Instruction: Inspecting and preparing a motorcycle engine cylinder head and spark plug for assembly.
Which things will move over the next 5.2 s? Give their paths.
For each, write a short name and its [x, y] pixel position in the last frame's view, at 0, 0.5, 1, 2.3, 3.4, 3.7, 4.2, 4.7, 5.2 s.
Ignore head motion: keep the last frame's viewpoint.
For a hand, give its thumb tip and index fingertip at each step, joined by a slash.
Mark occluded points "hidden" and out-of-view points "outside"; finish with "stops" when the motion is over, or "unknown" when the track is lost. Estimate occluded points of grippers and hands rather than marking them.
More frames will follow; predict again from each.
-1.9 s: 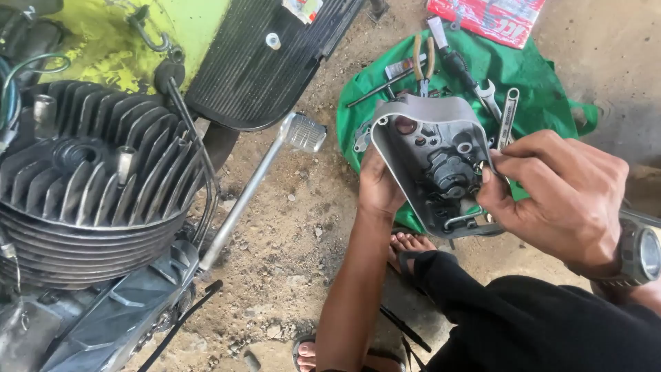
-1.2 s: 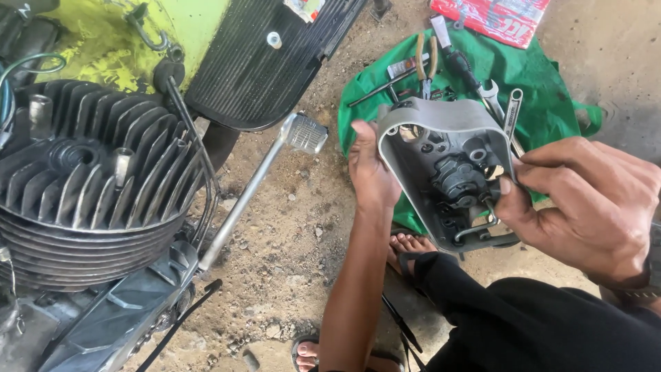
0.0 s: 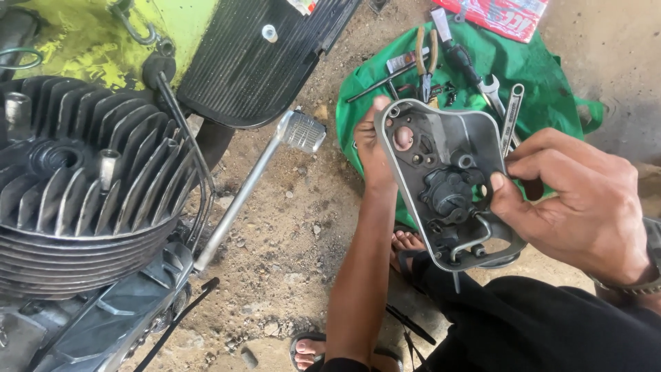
grey cast metal housing: [447, 184] [452, 176] [451, 171] [425, 146] [394, 192] [384, 197] [405, 204] [420, 157] [396, 153]
flat grey gasket: hidden hidden hidden hidden [470, 130] [471, 157] hidden hidden hidden
left hand: [407, 122]/[397, 120] [390, 126]/[392, 108] [378, 134]/[403, 120] [419, 200]/[386, 137] [376, 203]/[415, 188] [357, 201]/[409, 188] [392, 193]/[405, 175] [355, 158]/[396, 169] [385, 152]/[371, 165]
right hand: [500, 182]/[519, 177] [503, 172]/[527, 171] [503, 168]/[527, 169] [472, 145]/[487, 135] [483, 140]/[472, 100] [473, 141]/[431, 124] [454, 211]/[416, 165] [425, 203]/[453, 157] [417, 179]/[436, 159]

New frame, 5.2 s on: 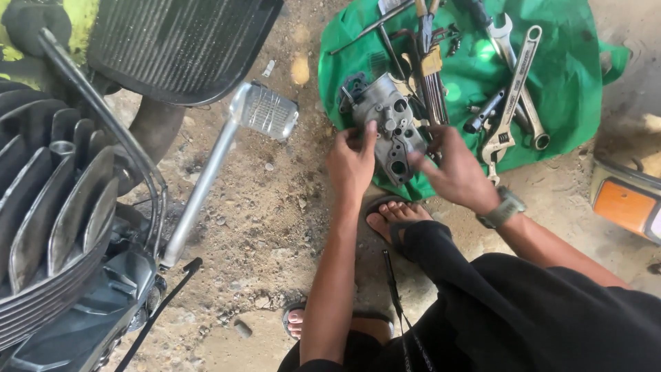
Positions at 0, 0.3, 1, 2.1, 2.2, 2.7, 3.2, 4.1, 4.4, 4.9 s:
flat grey gasket: hidden [456, 126] [407, 148] [398, 153] [398, 154] [399, 151] [396, 153] [399, 147] [400, 145] [391, 154]
left hand: [376, 125]/[358, 135] [355, 144]/[360, 152] [388, 164]/[395, 167] [377, 161]/[370, 160] [382, 163]/[372, 163] [386, 162]/[373, 163] [389, 142]/[369, 153] [392, 142]/[370, 153] [392, 140]/[370, 150] [405, 158]/[381, 150]
right hand: [410, 156]/[432, 130] [458, 158]/[451, 101] [423, 147]/[425, 148] [408, 155]/[412, 141] [408, 152]/[413, 140] [408, 152]/[410, 133] [402, 138]/[400, 124] [402, 141]/[397, 123] [404, 132]/[401, 116] [406, 141]/[398, 128]

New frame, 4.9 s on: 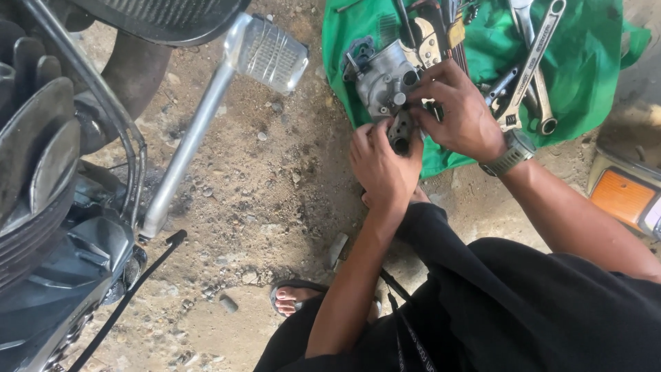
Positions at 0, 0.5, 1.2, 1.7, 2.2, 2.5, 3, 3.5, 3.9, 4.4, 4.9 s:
flat grey gasket: [403, 126] [425, 160] [380, 87] [400, 77] [348, 10] [398, 32] [397, 24] stops
small crumpled sealant tube: hidden hidden outside outside outside [526, 41] [447, 103] [437, 142] [437, 158] [433, 164] [412, 146]
left hand: [416, 133]/[391, 123] [423, 159]/[418, 155] [371, 90]/[372, 83] [386, 72]/[386, 73] [344, 22]/[333, 14] [392, 39]/[396, 26] [458, 128]/[454, 106] [445, 166]/[442, 160] [437, 182]/[442, 177] [428, 187]/[432, 179] [405, 166]/[403, 149]
right hand: [418, 114]/[411, 99] [436, 143]/[434, 129] outside outside outside [533, 58]/[544, 31] [454, 123]/[461, 110] [443, 161]/[446, 158] [455, 177]/[448, 175] [448, 187]/[440, 173] [436, 177]/[416, 142]

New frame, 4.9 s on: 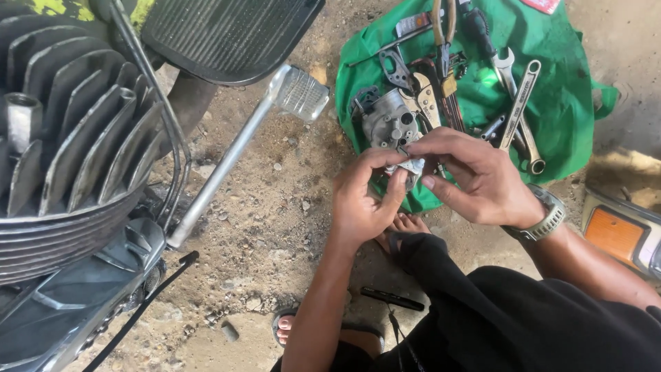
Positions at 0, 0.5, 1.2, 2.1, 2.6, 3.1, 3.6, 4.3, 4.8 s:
small crumpled sealant tube: [409, 166] [393, 154] [345, 146] [347, 144] [350, 143] [350, 143] [352, 143] [387, 172] [388, 172]
left hand: [404, 169]/[402, 156] [383, 158]/[382, 148] [338, 152]/[334, 143] [339, 152]/[337, 142] [339, 153]/[337, 142] [339, 154]/[337, 143] [340, 154]/[339, 144] [377, 176]/[375, 169] [378, 175]/[376, 170]
right hand: [429, 181]/[413, 151] [441, 176]/[414, 161] [423, 189]/[395, 157] [423, 194]/[397, 168] [427, 202]/[400, 177] [422, 211]/[396, 190] [411, 207]/[387, 183] [422, 199]/[387, 163] [421, 200]/[386, 168]

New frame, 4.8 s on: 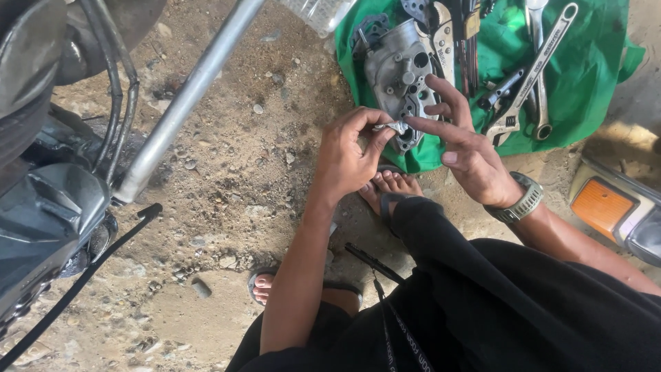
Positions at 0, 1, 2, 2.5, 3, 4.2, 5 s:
small crumpled sealant tube: [393, 126] [360, 104] [364, 104] [365, 105] [365, 104] [365, 104] [370, 106]
left hand: [392, 127]/[390, 121] [359, 110]/[357, 107] [362, 111]/[360, 107] [363, 111]/[360, 106] [365, 111]/[362, 106] stops
right hand: [445, 161]/[405, 119] [410, 156]/[402, 118] [409, 170]/[392, 136] [417, 180]/[401, 149] [421, 160]/[410, 122] [420, 147]/[409, 108] [409, 150]/[401, 108]

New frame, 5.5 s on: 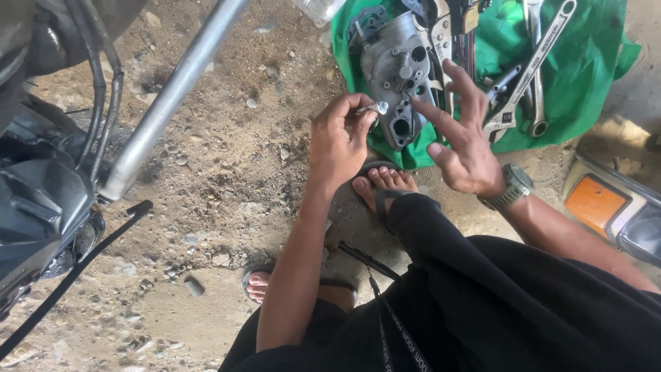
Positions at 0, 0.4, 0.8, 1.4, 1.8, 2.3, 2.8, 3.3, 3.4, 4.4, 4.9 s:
small crumpled sealant tube: [375, 107] [384, 114] [383, 113] [365, 97] [364, 97] [366, 96] [365, 96] [367, 97] [367, 97] [384, 116] [388, 121]
left hand: [376, 114]/[372, 109] [383, 120]/[378, 111] [379, 117]/[376, 111] [366, 107]/[361, 98] [366, 107]/[361, 100] [366, 106]/[362, 99] [366, 106]/[362, 99] [366, 103]/[362, 97] [366, 103]/[362, 97] [384, 123]/[382, 115] [388, 128]/[386, 120]
right hand: [431, 144]/[411, 99] [441, 135]/[399, 106] [447, 130]/[405, 112] [416, 140]/[405, 98] [427, 141]/[420, 96] [423, 131]/[413, 87] [429, 151]/[417, 111] [427, 166]/[409, 131] [426, 168]/[408, 133] [441, 156]/[420, 110] [439, 152]/[403, 117]

